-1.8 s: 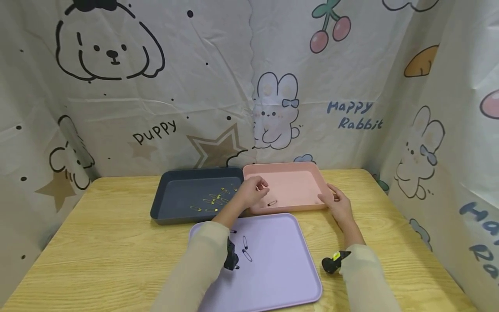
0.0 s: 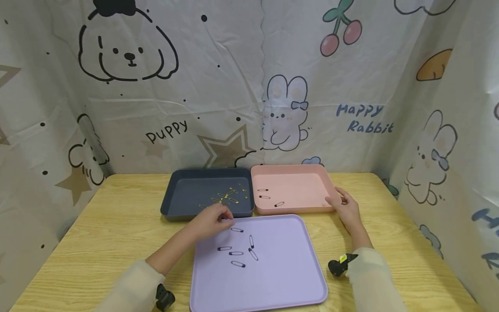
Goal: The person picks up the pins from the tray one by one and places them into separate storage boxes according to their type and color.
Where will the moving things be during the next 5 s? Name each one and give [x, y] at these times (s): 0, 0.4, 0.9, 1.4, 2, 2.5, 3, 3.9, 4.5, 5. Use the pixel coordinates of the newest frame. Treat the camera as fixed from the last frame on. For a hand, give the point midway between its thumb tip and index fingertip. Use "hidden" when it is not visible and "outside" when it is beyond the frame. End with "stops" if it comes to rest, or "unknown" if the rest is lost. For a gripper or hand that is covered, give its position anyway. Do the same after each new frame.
black safety pin: [225, 249] [225, 249] [225, 248] [226, 250] [239, 225] [257, 208] [271, 195] [283, 194] [282, 192] [278, 202]
left hand: [233, 220] [222, 236] [222, 247] [221, 245] [234, 223] [250, 206] [264, 195] [276, 195] [275, 193] [276, 189]

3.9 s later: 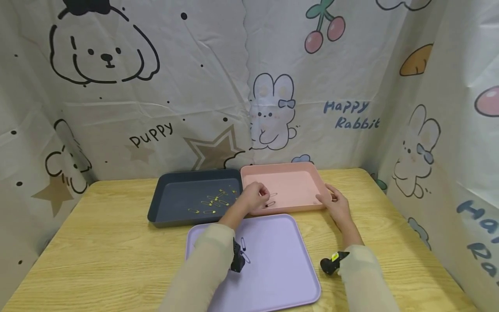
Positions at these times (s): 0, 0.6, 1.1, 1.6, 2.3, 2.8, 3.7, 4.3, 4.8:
black safety pin: [230, 268] [230, 268] [230, 268] [230, 268] [230, 268] [230, 268] [229, 268] [230, 270] [235, 258]
left hand: [266, 195] [266, 193] [266, 189] [259, 192] [243, 204] [234, 223] [224, 264] [223, 265] [225, 255]

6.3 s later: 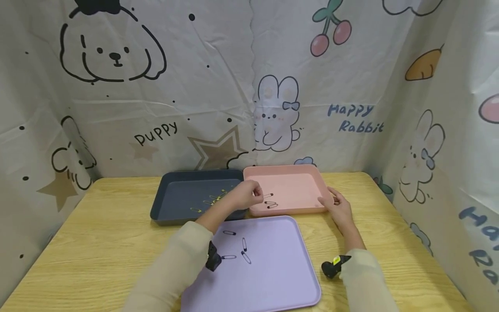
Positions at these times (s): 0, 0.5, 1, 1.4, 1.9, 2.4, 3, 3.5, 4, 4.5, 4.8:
left hand: [259, 198] [266, 194] [269, 194] [268, 193] [270, 188] [266, 186] [251, 193] [236, 207] [226, 229] [222, 251] [222, 254]

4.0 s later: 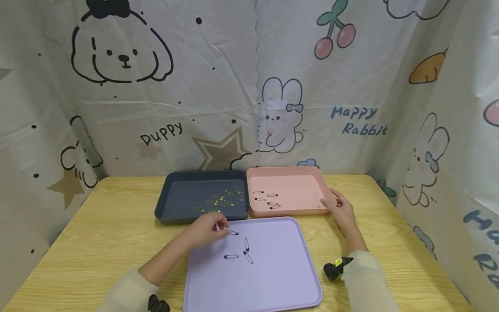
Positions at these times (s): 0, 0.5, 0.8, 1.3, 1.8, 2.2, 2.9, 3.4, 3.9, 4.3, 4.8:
black safety pin: [231, 257] [231, 257] [232, 256] [233, 256] [244, 224] [254, 197] [262, 176] [264, 175] [264, 177] [255, 184] [255, 184]
left hand: [229, 229] [225, 250] [225, 253] [225, 253] [236, 224] [246, 199] [254, 180] [256, 179] [257, 180] [256, 180] [253, 184]

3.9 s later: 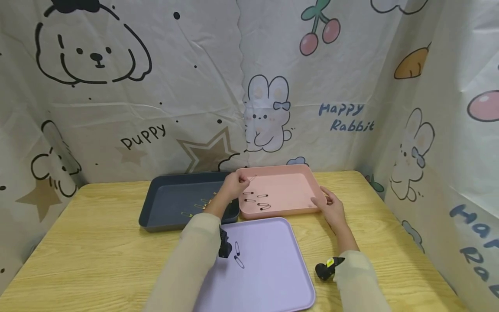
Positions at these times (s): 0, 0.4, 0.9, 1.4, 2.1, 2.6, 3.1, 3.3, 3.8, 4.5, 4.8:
black safety pin: [253, 178] [244, 185] stops
black safety pin: [221, 237] [221, 237] [221, 237] [221, 237] [221, 237] [222, 237] [222, 238] [222, 239] [225, 239] [247, 209] [262, 201]
left hand: [246, 181] [245, 180] [242, 186] [236, 200] [220, 229] [217, 234] [216, 236] [218, 236] [218, 237] [240, 209] [255, 203]

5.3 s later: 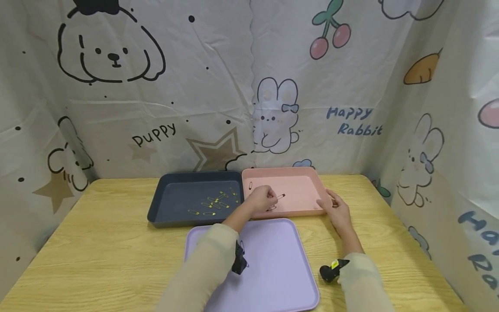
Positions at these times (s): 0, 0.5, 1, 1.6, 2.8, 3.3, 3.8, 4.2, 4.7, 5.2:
left hand: [273, 199] [274, 199] [272, 194] [271, 195] [245, 212] [239, 227] [235, 245] [239, 251] stops

